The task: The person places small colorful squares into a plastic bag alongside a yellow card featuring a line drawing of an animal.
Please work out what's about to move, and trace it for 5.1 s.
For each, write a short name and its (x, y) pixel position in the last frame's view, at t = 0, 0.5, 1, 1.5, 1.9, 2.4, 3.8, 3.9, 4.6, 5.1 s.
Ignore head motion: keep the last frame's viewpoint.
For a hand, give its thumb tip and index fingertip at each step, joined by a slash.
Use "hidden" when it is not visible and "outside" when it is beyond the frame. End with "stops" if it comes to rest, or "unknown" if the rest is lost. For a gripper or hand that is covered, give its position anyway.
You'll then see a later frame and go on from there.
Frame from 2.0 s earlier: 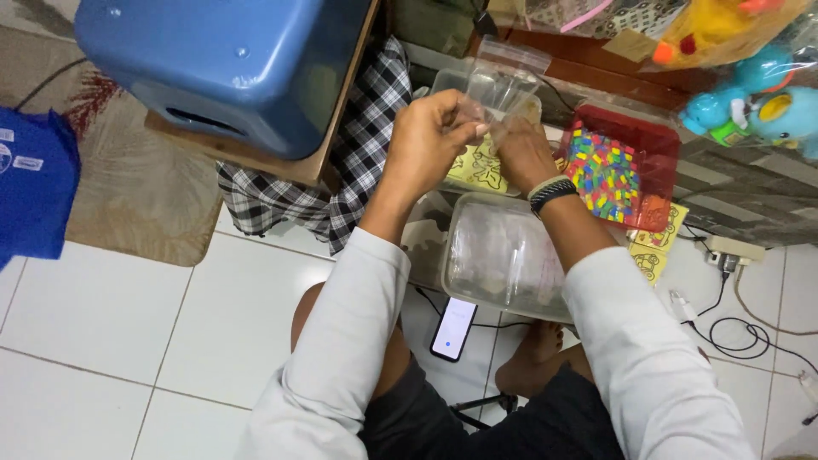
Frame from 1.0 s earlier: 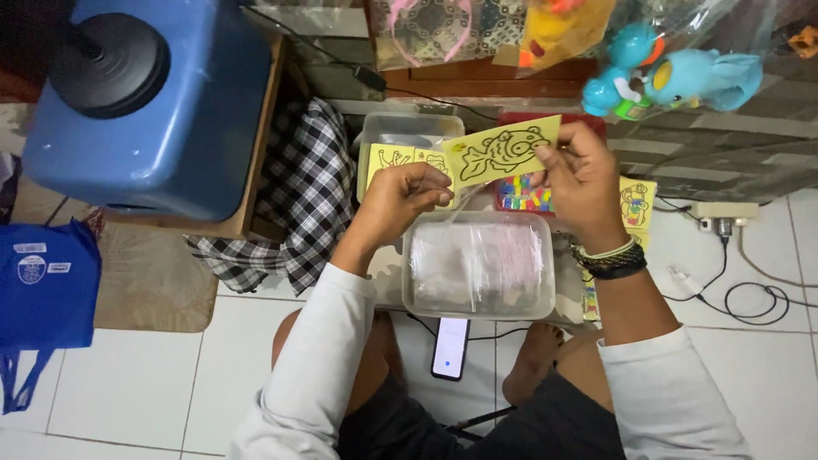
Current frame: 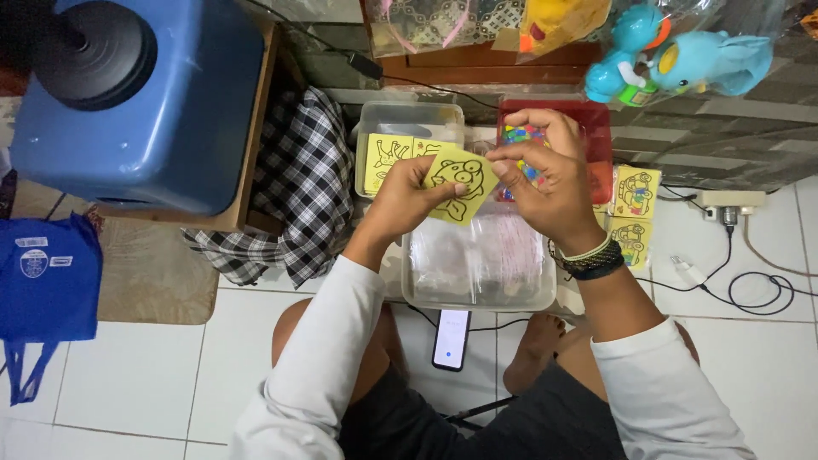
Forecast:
clear plastic zip bag: (463, 179) (457, 192) (460, 192) (466, 186) (444, 162) (436, 160) (482, 187) (482, 190) (478, 202) (477, 196)
yellow card with fish drawing: (458, 184) (451, 202) (452, 203) (457, 198) (434, 175) (430, 173) (463, 198) (464, 203) (471, 211) (473, 204)
handful of small colorful squares: hidden hidden hidden hidden hidden hidden (583, 161) (568, 169) (489, 207) (481, 214)
left hand: (462, 192)/(459, 184) (461, 190)/(463, 171) (454, 204)/(456, 181) (453, 199)/(454, 185) (440, 175)/(439, 151) (431, 171)/(431, 151) (455, 201)/(463, 179) (457, 206)/(469, 184) (473, 215)/(479, 190) (481, 212)/(483, 189)
right hand: (490, 158)/(486, 153) (476, 186)/(476, 176) (487, 187)/(485, 164) (510, 151)/(536, 87) (543, 154)/(538, 148) (527, 159)/(527, 160) (552, 148)/(557, 146) (531, 155)/(533, 150) (505, 173)/(500, 160) (500, 176)/(503, 173)

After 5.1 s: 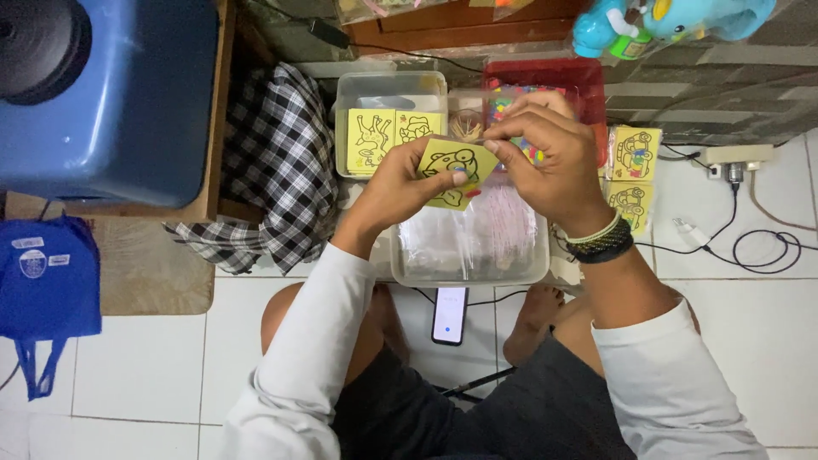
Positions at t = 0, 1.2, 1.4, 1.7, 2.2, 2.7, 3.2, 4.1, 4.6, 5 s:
clear plastic zip bag: (460, 164) (403, 122) (400, 122) (405, 120) (405, 122) (408, 121) (404, 121) (465, 156) (457, 164) (458, 167)
yellow card with fish drawing: (456, 172) (400, 131) (397, 131) (398, 129) (401, 133) (403, 132) (400, 130) (456, 167) (452, 174) (452, 177)
handful of small colorful squares: (465, 183) (401, 154) (396, 155) (395, 154) (396, 158) (400, 157) (398, 157) (448, 186) (443, 195) (441, 200)
wooden toothpick: hidden hidden hidden hidden hidden hidden (461, 102) (490, 127) (483, 139) hidden
left hand: (466, 181)/(467, 156) (389, 134)/(391, 116) (384, 134)/(387, 115) (385, 132)/(384, 123) (389, 136)/(394, 121) (389, 137)/(390, 117) (386, 132)/(388, 116) (439, 175)/(448, 147) (436, 179)/(446, 152) (441, 180)/(449, 156)
right hand: (482, 140)/(485, 137) (469, 113)/(465, 104) (465, 113)/(456, 112) (466, 112)/(466, 118) (471, 116)/(477, 112) (457, 126)/(466, 113) (470, 99)/(469, 97) (487, 133)/(492, 124) (486, 129)/(488, 117) (477, 150)/(472, 142)

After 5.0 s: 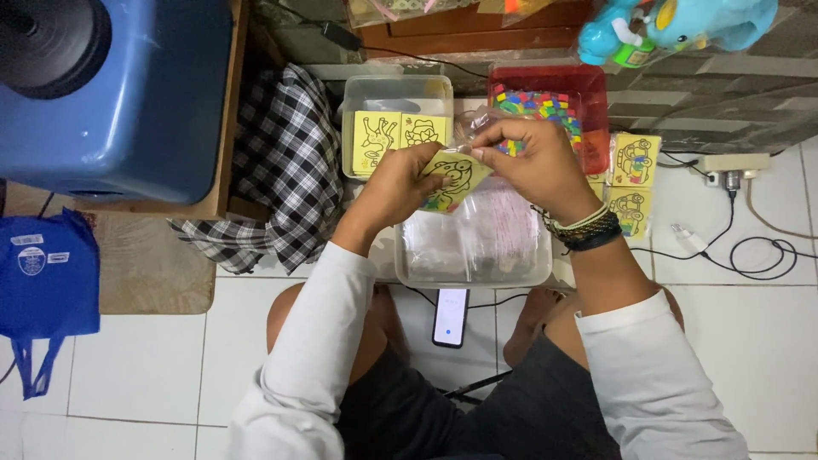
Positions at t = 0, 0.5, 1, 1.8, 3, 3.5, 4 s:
clear plastic zip bag: (458, 171) (455, 168) (454, 167) (449, 161) (448, 157) (455, 163) (454, 173)
handful of small colorful squares: (441, 203) (441, 202) (443, 194) (444, 195) (441, 194) (450, 187) (450, 201)
left hand: (442, 184)/(450, 161) (445, 180)/(448, 164) (453, 162)/(460, 146) (448, 139)/(453, 127) (445, 154)/(452, 131) (445, 161)/(452, 143) (446, 153)/(440, 151)
right hand: (476, 156)/(472, 147) (472, 153)/(475, 138) (473, 149)/(472, 144) (476, 133)/(476, 143) (483, 158)/(490, 116) (485, 157)/(485, 139) (484, 158)/(489, 153)

